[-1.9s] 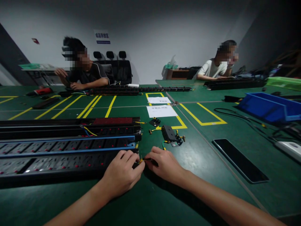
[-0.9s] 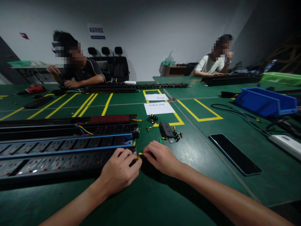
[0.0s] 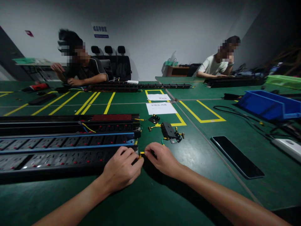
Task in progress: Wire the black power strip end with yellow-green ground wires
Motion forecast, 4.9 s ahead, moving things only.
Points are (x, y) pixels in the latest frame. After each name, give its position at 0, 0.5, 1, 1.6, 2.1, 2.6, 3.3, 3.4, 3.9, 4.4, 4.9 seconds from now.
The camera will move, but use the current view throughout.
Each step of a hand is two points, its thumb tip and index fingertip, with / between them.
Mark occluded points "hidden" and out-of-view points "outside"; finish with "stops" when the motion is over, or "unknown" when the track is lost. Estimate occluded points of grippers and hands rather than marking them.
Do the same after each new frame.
short yellow-green ground wire: (143, 153) (150, 146) stops
left hand: (140, 165)/(143, 160) (140, 165)/(144, 157) (140, 166)/(143, 158) (140, 166)/(143, 157) (140, 165)/(144, 153) (140, 166)/(144, 153) (141, 168)/(146, 156) (142, 168)/(146, 156) (142, 168)/(144, 158) (141, 167)/(144, 156) (140, 166)/(143, 153)
right hand: (147, 152)/(146, 155) (150, 143)/(152, 147) stops

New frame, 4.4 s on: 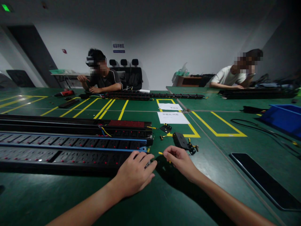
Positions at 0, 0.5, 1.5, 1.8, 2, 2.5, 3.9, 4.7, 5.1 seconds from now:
left hand: (154, 175)/(157, 164) (152, 173)/(156, 160) (152, 174)/(152, 166) (151, 173)/(152, 166) (149, 172)/(151, 167) (149, 171)/(148, 170) (151, 172)/(149, 174) (149, 170)/(148, 176) (148, 171)/(147, 177)

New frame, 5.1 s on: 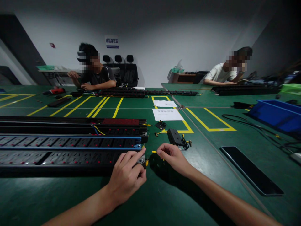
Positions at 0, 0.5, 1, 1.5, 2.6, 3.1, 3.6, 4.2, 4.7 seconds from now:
left hand: (142, 168)/(141, 174) (143, 169)/(139, 173) (142, 170)/(141, 174) (138, 170)/(138, 177) (134, 171)/(141, 172) (134, 170)/(136, 175) (132, 167)/(134, 175) (134, 169)/(133, 176) (133, 170)/(134, 174)
right hand: (157, 151)/(159, 156) (157, 151)/(159, 155) (157, 151)/(159, 156) (160, 153)/(160, 157) (143, 170)/(143, 165) (145, 171)/(142, 165) (141, 171)/(142, 165) (141, 171)/(142, 163) (143, 169)/(144, 166)

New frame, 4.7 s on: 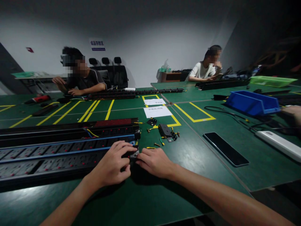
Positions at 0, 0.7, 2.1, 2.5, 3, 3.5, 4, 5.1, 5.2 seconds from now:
right hand: (138, 163)/(139, 160) (141, 165)/(137, 158) (136, 165)/(137, 159) (135, 165)/(137, 159) (136, 164)/(138, 160) (144, 149)/(145, 151) (144, 153)/(150, 156) (143, 171)/(137, 168) (143, 171)/(137, 168)

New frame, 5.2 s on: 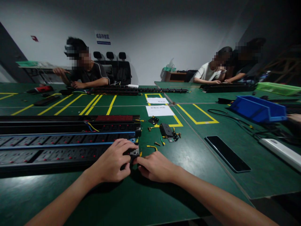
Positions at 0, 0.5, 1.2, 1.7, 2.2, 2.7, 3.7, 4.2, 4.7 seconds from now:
left hand: (129, 163)/(131, 165) (128, 163)/(131, 164) (124, 163)/(124, 166) (119, 162)/(115, 167) (114, 163)/(111, 170) (112, 163)/(109, 170) (114, 163)/(105, 164) (129, 165)/(120, 162) (127, 161)/(122, 162)
right hand: (141, 169)/(136, 165) (142, 169)/(137, 165) (142, 169)/(137, 166) (142, 168)/(136, 165) (142, 168)/(136, 165) (142, 169)/(136, 166) (139, 172)/(125, 162) (143, 166)/(137, 166) (145, 161)/(138, 159)

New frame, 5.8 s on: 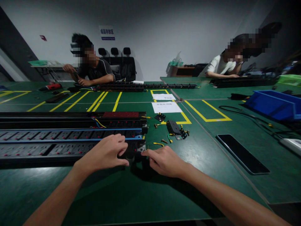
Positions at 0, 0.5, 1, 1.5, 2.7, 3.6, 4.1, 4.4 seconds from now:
left hand: (126, 163)/(119, 156) (131, 161)/(123, 155) (141, 162)/(137, 148) (145, 158)/(142, 143) (142, 156)/(141, 145) (146, 156)/(144, 145) stops

